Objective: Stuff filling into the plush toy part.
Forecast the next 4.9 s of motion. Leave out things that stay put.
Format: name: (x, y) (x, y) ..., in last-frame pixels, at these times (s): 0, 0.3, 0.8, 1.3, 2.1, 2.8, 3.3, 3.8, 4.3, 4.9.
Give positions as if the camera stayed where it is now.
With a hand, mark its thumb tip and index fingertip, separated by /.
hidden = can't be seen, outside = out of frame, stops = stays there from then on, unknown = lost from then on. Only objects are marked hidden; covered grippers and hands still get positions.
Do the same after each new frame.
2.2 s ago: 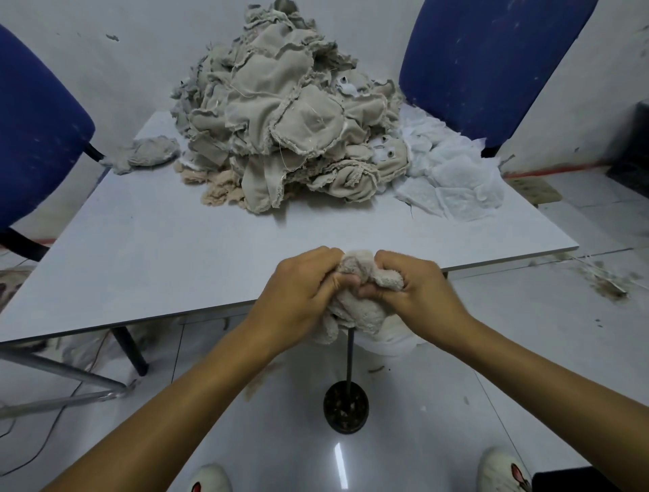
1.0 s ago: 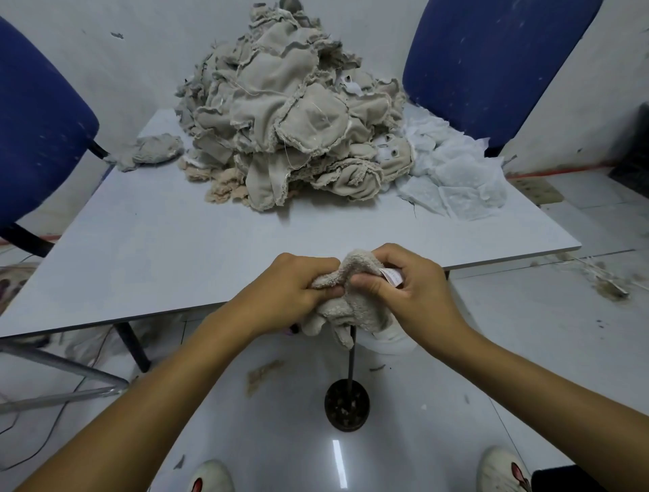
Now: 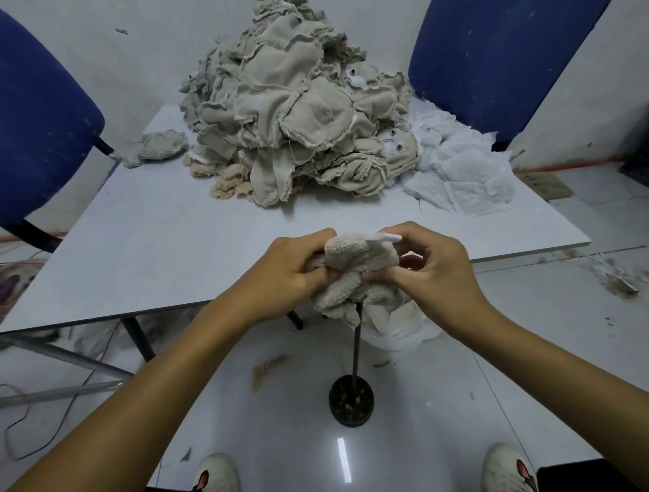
beige plush toy with pink hat: (357, 276) (353, 281) (359, 267) (350, 286) (351, 285) (350, 301) (346, 285) (353, 232) (368, 237) (373, 236)
left hand: (339, 273)/(342, 266) (327, 280)/(331, 276) (359, 264)/(369, 235) (360, 257)/(358, 246) (374, 261)/(367, 247) (362, 282)/(340, 279) (348, 269)/(344, 260) (309, 218)/(322, 175) (359, 221)/(365, 220) (359, 210)/(356, 211)
right hand: (361, 273)/(370, 243) (357, 270)/(364, 240) (362, 251)/(362, 221) (363, 264)/(375, 210) (369, 262)/(382, 236) (356, 281)/(362, 255) (377, 302)/(363, 276) (369, 220)/(370, 191) (407, 210)/(409, 193) (410, 206)/(421, 200)

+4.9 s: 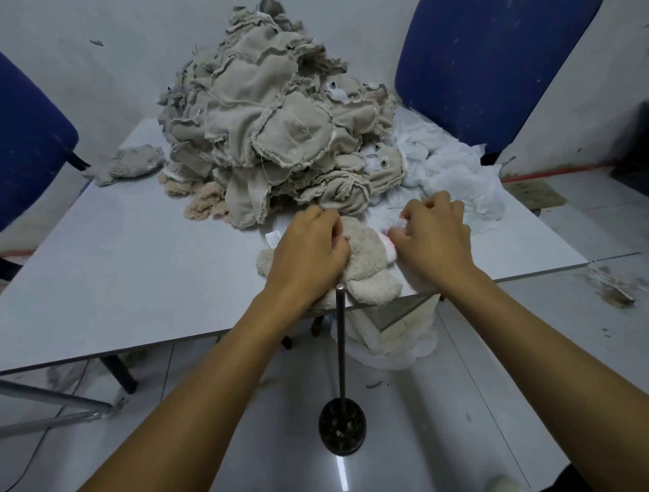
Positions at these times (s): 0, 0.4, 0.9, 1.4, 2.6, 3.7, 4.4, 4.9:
beige plush toy with pink hat: (355, 262) (327, 280) (314, 278) (313, 279) (316, 275) (317, 277) (317, 276) (315, 284)
white filling pouch: (418, 205) (340, 233) (330, 253) (328, 259) (323, 255) (327, 253) (329, 252) (317, 264)
left hand: (340, 234)/(337, 236) (328, 246)/(327, 253) (312, 247)/(318, 235) (315, 242)/(316, 236) (316, 237)/(320, 229) (316, 233)/(319, 230) (319, 237)/(321, 233) (318, 238)/(320, 234)
right hand: (395, 227)/(408, 220) (326, 226)/(340, 206) (327, 255)/(328, 245) (324, 251)/(326, 243) (326, 258)/(316, 243) (324, 250)/(325, 243) (325, 248)/(329, 237) (328, 259)/(317, 251)

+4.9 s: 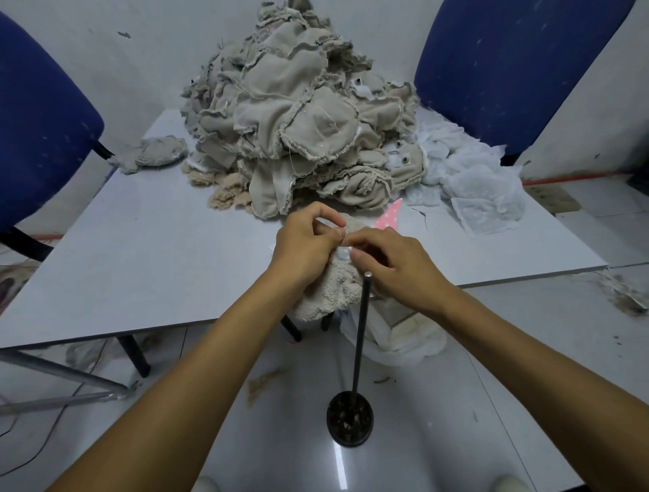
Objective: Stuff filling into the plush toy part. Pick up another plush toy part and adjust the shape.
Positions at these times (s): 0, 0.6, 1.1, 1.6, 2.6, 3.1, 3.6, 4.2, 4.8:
beige plush toy with pink hat: (337, 274) (357, 254) (361, 248) (358, 255) (361, 247) (347, 210) (330, 226) (321, 438) (321, 438)
inside-out beige plush shell: (359, 186) (359, 186) (359, 186) (359, 186) (359, 186) (359, 186) (359, 186) (359, 186) (342, 197)
left hand: (340, 230)/(344, 225) (363, 235)/(354, 215) (358, 237)/(370, 206) (350, 241)/(361, 202) (353, 238)/(357, 197) (337, 201)/(337, 189) (316, 203)/(330, 191) (330, 240)/(334, 200) (319, 203)/(319, 159)
right hand: (351, 250)/(340, 242) (370, 232)/(373, 197) (365, 222)/(361, 186) (362, 236)/(349, 213) (360, 220)/(363, 125) (374, 200)/(376, 184) (366, 194)/(360, 201) (366, 233)/(376, 171) (368, 190)/(357, 189)

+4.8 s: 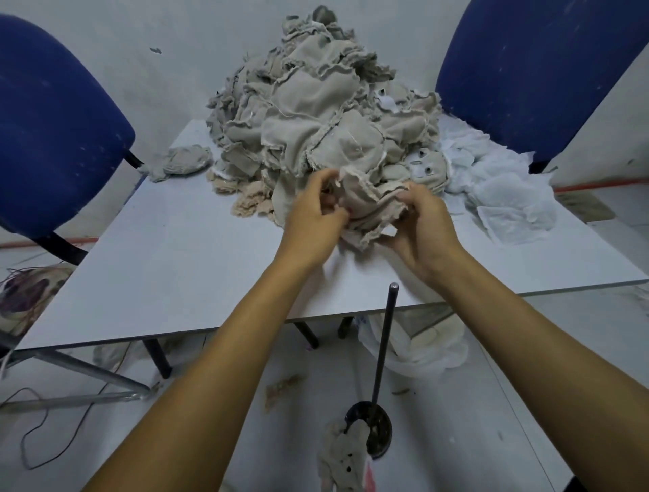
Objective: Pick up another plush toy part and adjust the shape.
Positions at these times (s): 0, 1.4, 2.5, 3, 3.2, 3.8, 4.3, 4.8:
inside-out beige plush shell: (367, 206) (393, 220) (386, 215) (375, 214) (381, 216) (399, 215) (401, 212) (384, 209)
left hand: (342, 212)/(343, 168) (366, 228)/(356, 209) (383, 200)/(365, 182) (351, 183)/(361, 181) (352, 183)/(365, 181) (365, 221)/(377, 209) (401, 205)/(385, 202) (381, 188)/(363, 176)
right hand: (392, 199)/(381, 198) (404, 204)/(402, 200) (413, 197)/(402, 178) (386, 219)/(384, 193) (388, 204)/(404, 175) (414, 204)/(434, 211) (408, 204)/(429, 198) (397, 206)/(407, 176)

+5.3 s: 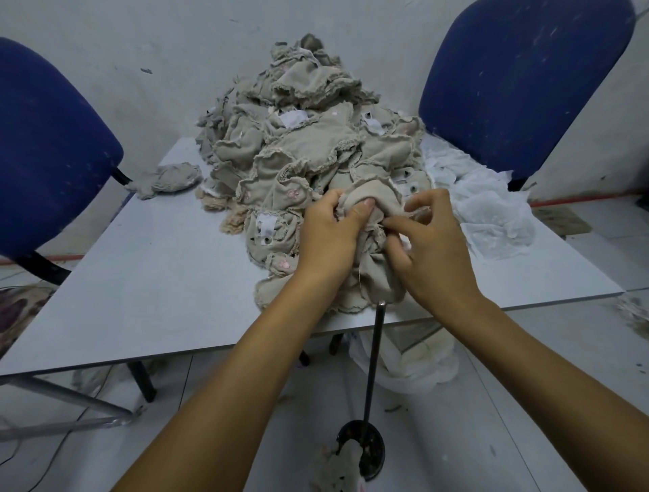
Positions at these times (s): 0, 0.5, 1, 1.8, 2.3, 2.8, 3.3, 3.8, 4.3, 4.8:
inside-out beige plush shell: (374, 231) (384, 245) (370, 259) (387, 252) (380, 307) (388, 294) (382, 249) (393, 268) (394, 256) (390, 288)
left hand: (368, 202)/(372, 198) (385, 218)/(387, 197) (362, 235)/(361, 229) (364, 257)/(360, 246) (368, 342)/(364, 317) (373, 305)/(362, 297) (378, 246)/(371, 242) (384, 252)/(382, 260) (390, 257)/(389, 252) (358, 304)/(355, 299)
right hand: (389, 231)/(381, 221) (399, 229)/(388, 217) (363, 254)/(374, 240) (395, 267)/(392, 251) (387, 334)/(395, 324) (392, 312)/(403, 295) (384, 244)/(392, 255) (389, 264)/(408, 278) (398, 252)/(414, 262) (396, 305)/(411, 313)

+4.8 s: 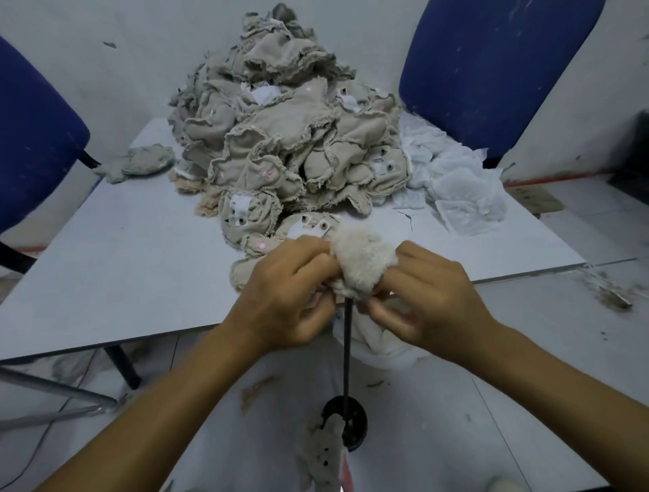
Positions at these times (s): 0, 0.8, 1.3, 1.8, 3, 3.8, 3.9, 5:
inside-out beige plush shell: (361, 264) (364, 209) (358, 242) (347, 243) (338, 244) (351, 236) stops
left hand: (329, 280)/(327, 275) (340, 254)/(345, 249) (363, 249)/(356, 237) (338, 223)/(328, 228) (334, 235)/(325, 232) (348, 239)/(333, 230) (349, 239)/(334, 227) (340, 235)/(333, 228)
right hand: (367, 280)/(382, 287) (370, 254)/(381, 256) (362, 225)/(373, 240) (352, 262)/(345, 242) (333, 268)/(343, 250) (352, 225)/(356, 238) (354, 220)/(355, 236) (334, 247)/(351, 242)

